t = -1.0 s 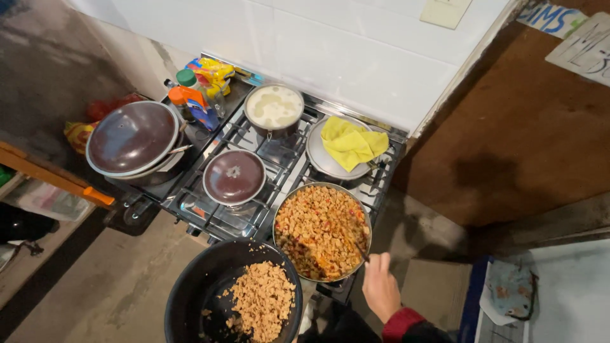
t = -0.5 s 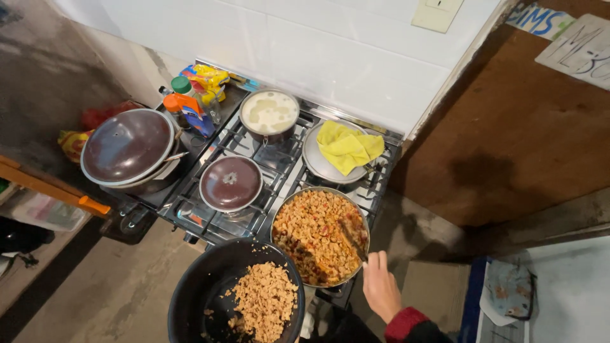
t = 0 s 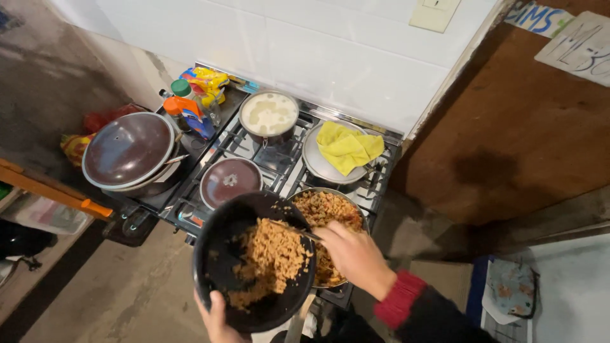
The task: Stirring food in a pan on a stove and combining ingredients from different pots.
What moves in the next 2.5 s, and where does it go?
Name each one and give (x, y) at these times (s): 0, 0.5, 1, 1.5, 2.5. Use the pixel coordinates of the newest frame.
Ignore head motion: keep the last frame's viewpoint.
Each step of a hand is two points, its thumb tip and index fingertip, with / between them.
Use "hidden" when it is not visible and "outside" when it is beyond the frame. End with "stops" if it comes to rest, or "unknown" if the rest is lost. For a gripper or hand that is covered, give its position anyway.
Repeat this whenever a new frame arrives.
black plastic bowl: (254, 261) (274, 235) (279, 221) (280, 227) (236, 263)
dark-handled spoon: (298, 231) (311, 227) (309, 239) (307, 250) (333, 239)
left hand: (221, 288)/(203, 265) (256, 254)/(226, 235) (271, 243)/(236, 224) (288, 250)/(249, 229) (215, 290)/(181, 277)
right hand: (328, 241)/(319, 230) (330, 239)/(325, 230) (314, 277)/(307, 272) (326, 269)/(325, 258) (350, 255)/(349, 246)

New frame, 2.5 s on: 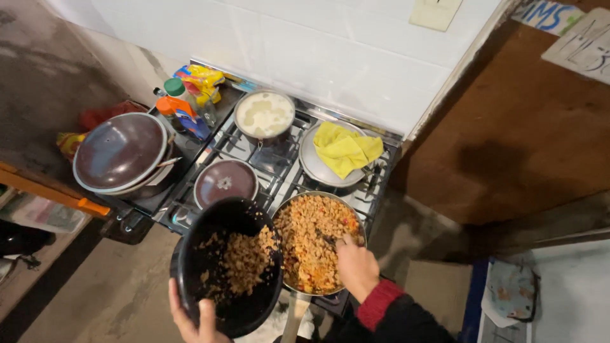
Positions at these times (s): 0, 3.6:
black plastic bowl: (229, 267) (254, 264)
dark-handled spoon: (330, 240) (316, 223)
left hand: (207, 296)/(172, 282) (217, 302)/(231, 278)
right hand: (346, 257)/(345, 247) (337, 240)/(337, 230)

